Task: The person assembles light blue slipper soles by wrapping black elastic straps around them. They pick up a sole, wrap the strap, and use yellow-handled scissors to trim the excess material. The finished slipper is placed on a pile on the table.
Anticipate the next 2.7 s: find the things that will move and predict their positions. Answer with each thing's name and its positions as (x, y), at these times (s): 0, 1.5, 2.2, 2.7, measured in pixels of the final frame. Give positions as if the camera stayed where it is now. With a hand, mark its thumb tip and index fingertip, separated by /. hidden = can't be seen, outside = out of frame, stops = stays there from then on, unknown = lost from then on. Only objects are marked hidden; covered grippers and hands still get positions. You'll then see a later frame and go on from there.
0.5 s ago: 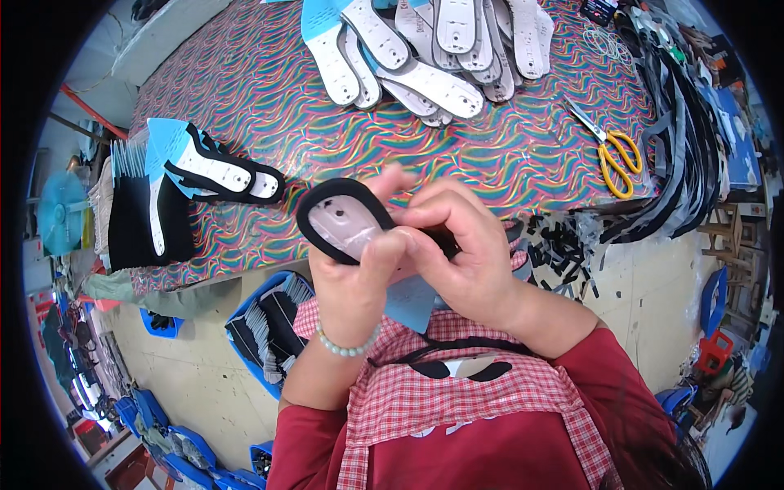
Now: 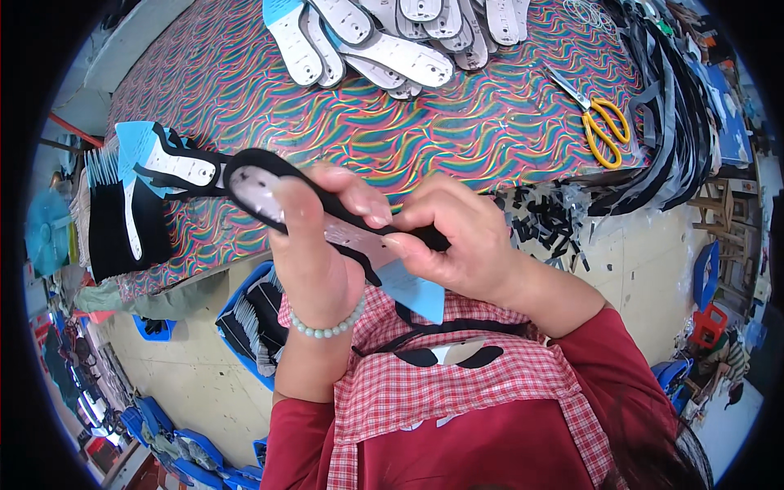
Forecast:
light blue and white sole with black edging: (337, 235) (328, 200) (295, 204) (326, 217)
yellow-handled scissors: (592, 115) (556, 237) (567, 122) (602, 118)
black elastic strap end: (426, 238) (386, 113) (390, 128) (390, 128)
left hand: (292, 200)/(345, 190) (323, 159)/(345, 146) (297, 164)/(329, 162) (317, 214)/(355, 140)
right hand: (391, 247)/(399, 220) (509, 244)/(514, 171) (574, 148)/(592, 100) (413, 220)/(421, 217)

